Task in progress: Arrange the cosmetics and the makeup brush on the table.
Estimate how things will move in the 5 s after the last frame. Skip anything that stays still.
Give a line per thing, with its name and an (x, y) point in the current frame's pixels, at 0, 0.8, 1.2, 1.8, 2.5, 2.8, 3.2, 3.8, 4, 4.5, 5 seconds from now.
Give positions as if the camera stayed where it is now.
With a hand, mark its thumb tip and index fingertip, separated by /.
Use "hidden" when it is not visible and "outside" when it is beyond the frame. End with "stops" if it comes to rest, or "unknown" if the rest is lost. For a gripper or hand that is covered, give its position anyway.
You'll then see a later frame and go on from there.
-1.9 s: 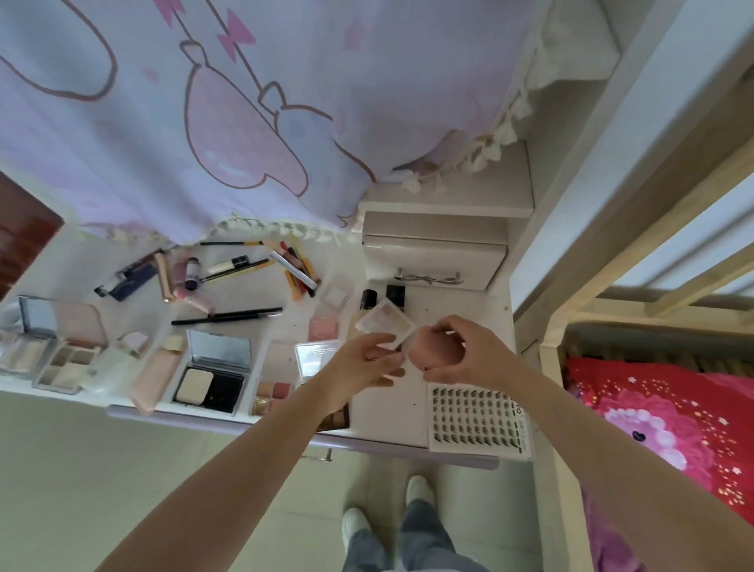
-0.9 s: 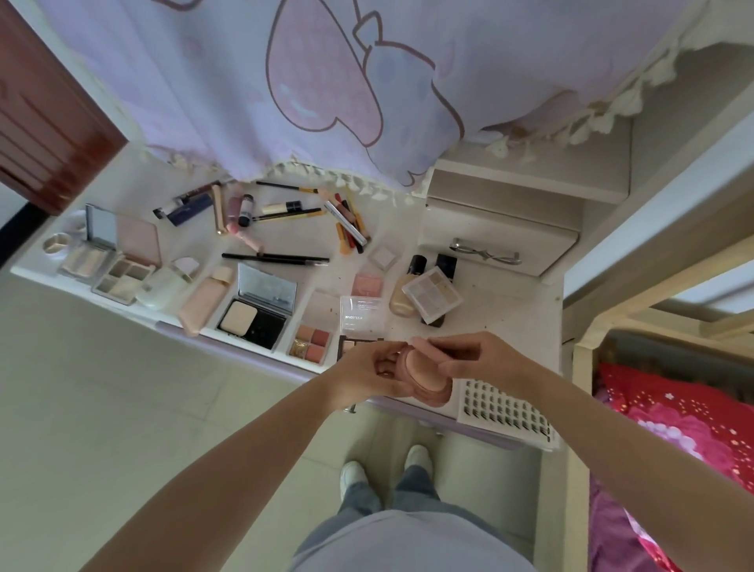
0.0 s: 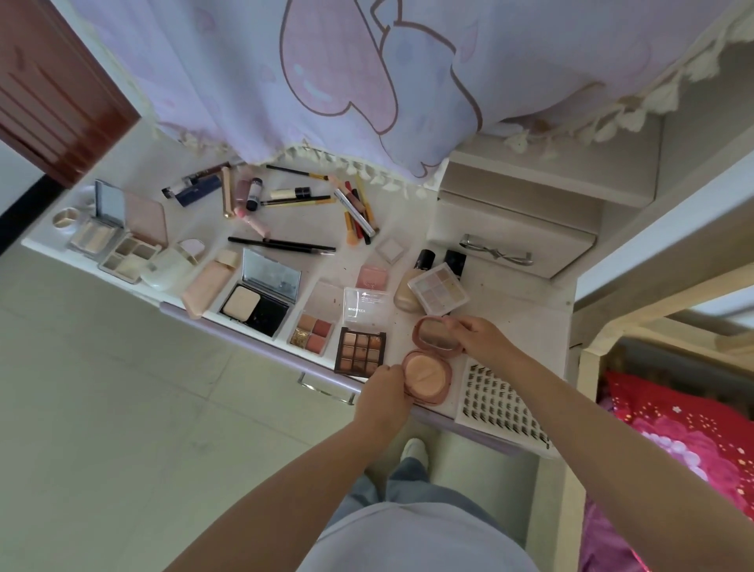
clear nine-pan palette: (437, 290) (425, 276) (361, 219) (296, 190) (279, 141) (293, 137) (284, 126) (285, 109) (277, 99) (268, 132) (137, 147)
left hand: (404, 386)/(400, 378) (370, 301)/(365, 285) (345, 235)/(360, 202) (285, 195)/(300, 175) (268, 152)/(270, 123) (259, 115)/(297, 125) (267, 118)/(266, 111) (262, 111)/(283, 91) (239, 77)/(274, 80) (260, 138)/(256, 117) (119, 166)/(125, 141)
right hand: (440, 318)/(434, 332) (413, 295)/(428, 270) (351, 238)/(355, 204) (284, 201)/(286, 179) (278, 158)/(282, 129) (293, 164)/(292, 116) (317, 157)/(302, 133) (325, 124)/(321, 107) (315, 117)/(314, 105) (259, 160)/(286, 138) (176, 88)/(167, 114)

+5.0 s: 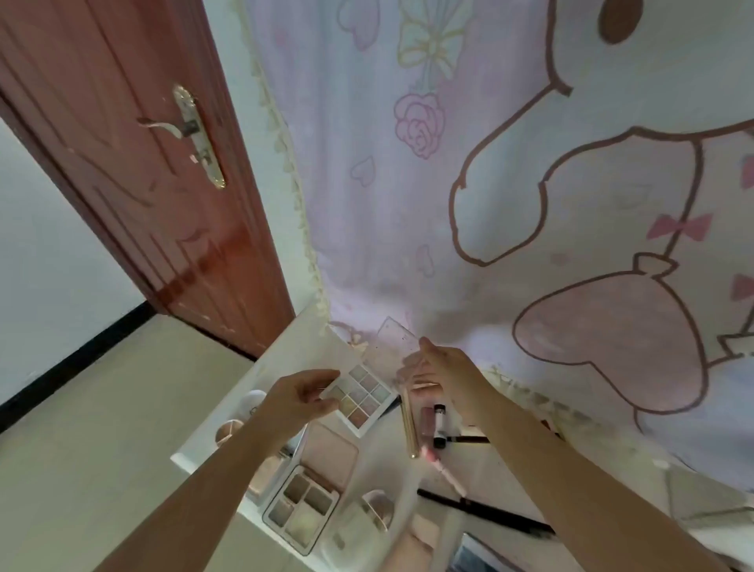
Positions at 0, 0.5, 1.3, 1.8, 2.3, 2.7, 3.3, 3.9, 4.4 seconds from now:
clear nine-pan palette: (359, 396) (292, 366) stops
left hand: (331, 411)/(336, 377) (282, 376)/(286, 354) (318, 359)/(318, 346) (577, 513)/(573, 490) outside outside outside outside outside
right hand: (416, 341)/(402, 366) (331, 332)/(327, 346) (362, 375)/(368, 388) (674, 568)/outside outside/(744, 566) outside outside outside outside

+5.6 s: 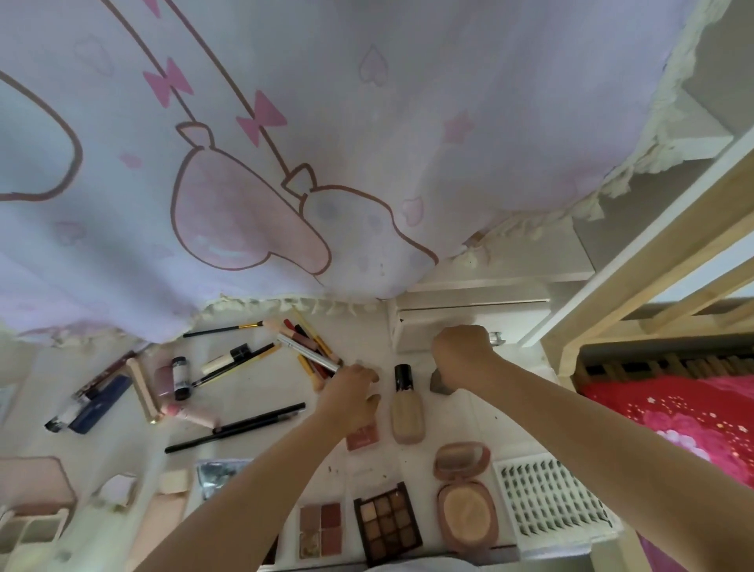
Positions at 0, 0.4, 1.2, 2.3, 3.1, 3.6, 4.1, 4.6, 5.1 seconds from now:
beige foundation bottle with black cap: (406, 407) (406, 407) (391, 362) (332, 319) (321, 345) (329, 355) (360, 381) (393, 380) (403, 368)
left hand: (377, 389)/(376, 370) (352, 392)/(349, 374) (344, 404)/(333, 368) (312, 304)/(317, 315) (296, 319)/(323, 334) (308, 328)/(322, 341) (349, 382)/(351, 367) (325, 406)/(326, 382) (300, 408)/(308, 402)
right hand: (454, 366)/(452, 364) (430, 357)/(435, 357) (364, 373)/(400, 330) (402, 244)/(400, 299) (384, 319)/(366, 289) (386, 304)/(387, 334) (361, 378)/(372, 357) (388, 371)/(402, 381) (394, 370)/(414, 370)

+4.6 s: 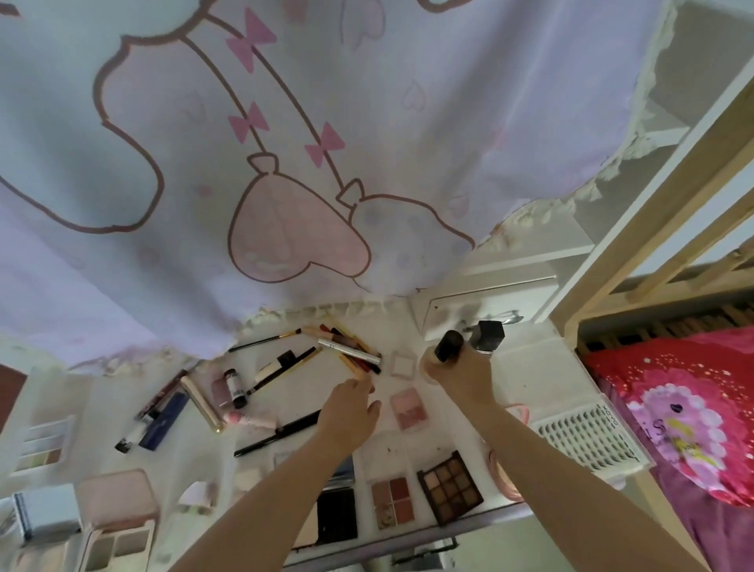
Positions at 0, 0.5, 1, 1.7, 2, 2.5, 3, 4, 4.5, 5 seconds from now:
small pink blush case: (408, 408) (408, 408) (397, 413) (365, 368) (369, 319) (373, 294) (411, 330) (463, 387) (467, 407) (457, 419)
left hand: (377, 393)/(371, 374) (352, 400)/(356, 396) (322, 422)/(327, 384) (354, 354)/(365, 347) (347, 321)/(353, 310) (349, 287)/(351, 276) (406, 349)/(405, 302) (443, 412)/(450, 363) (418, 380)/(414, 369) (376, 397)/(375, 389)
right hand: (430, 354)/(443, 360) (429, 357)/(445, 355) (396, 417)/(413, 403) (385, 392)/(378, 367) (398, 332)/(374, 297) (404, 325)/(388, 293) (413, 351)/(411, 321) (493, 341)/(486, 355) (476, 372)/(479, 388) (475, 376)/(451, 360)

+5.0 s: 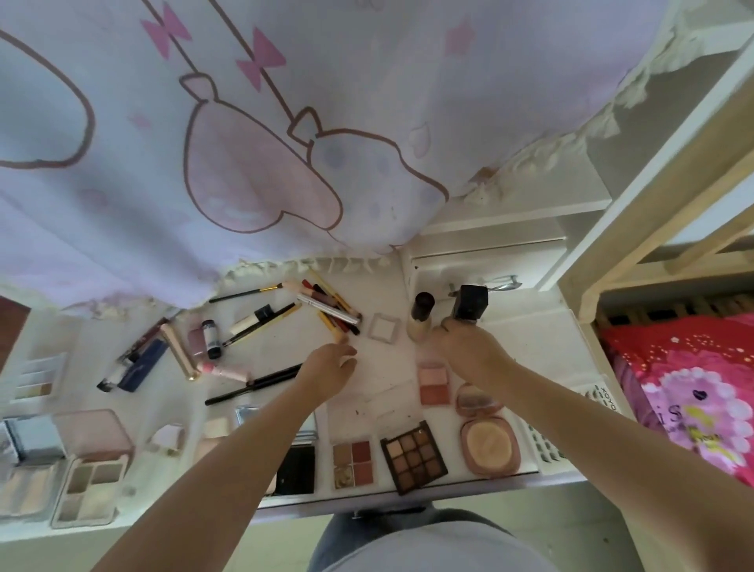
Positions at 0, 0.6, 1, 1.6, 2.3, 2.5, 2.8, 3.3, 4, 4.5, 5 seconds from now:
small clear case of white powder: (383, 328) (352, 328) (324, 329) (185, 301) (321, 351) (364, 361) (382, 372) hidden hidden (372, 372) (372, 372)
white makeup pen: (328, 309) (328, 309) (328, 309) (328, 309) (328, 309) (328, 309) (328, 309) (331, 310) (324, 319) (319, 325) (313, 330)
left hand: (351, 356)/(353, 348) (306, 365)/(291, 343) (297, 338)/(302, 311) (206, 307)/(191, 287) (315, 370)/(319, 349) (324, 362)/(332, 352) (299, 349)/(307, 337) (282, 352)/(291, 338) (219, 361)/(233, 348) (149, 364)/(157, 353) (117, 384)/(115, 377)
right hand: (456, 343)/(433, 324) (382, 331)/(380, 321) (328, 344)/(329, 317) (199, 305)/(214, 304) (352, 311)/(348, 311) (378, 327)/(375, 327) (404, 334)/(399, 347) (368, 329)/(368, 323) (350, 324)/(355, 319) (277, 332)/(285, 320) (157, 354)/(159, 345)

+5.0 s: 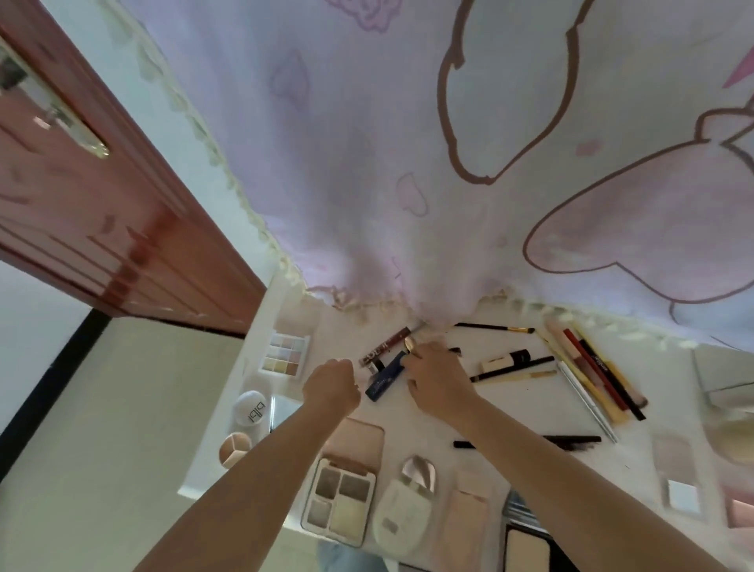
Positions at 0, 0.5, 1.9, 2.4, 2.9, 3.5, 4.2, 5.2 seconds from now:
small white tube with black cap: (362, 375) (354, 351) (346, 291) (352, 287) (352, 291) (355, 307) (352, 314) (328, 297)
slim brown lettered tube: (386, 346) (386, 346) (386, 346) (386, 346) (386, 346) (386, 346) (386, 346) (367, 312)
left hand: (354, 383)/(347, 372) (350, 353)/(348, 347) (341, 291)/(326, 318) (346, 287)/(343, 293) (352, 291)/(348, 290) (348, 312)/(347, 318) (348, 318)/(347, 316) (354, 311)/(349, 301)
right hand: (409, 370)/(403, 356) (376, 330)/(382, 373) (363, 279)/(353, 292) (366, 303)/(340, 273) (355, 268)/(361, 285) (365, 307)/(352, 267) (392, 350)/(393, 342) (377, 296)/(387, 315)

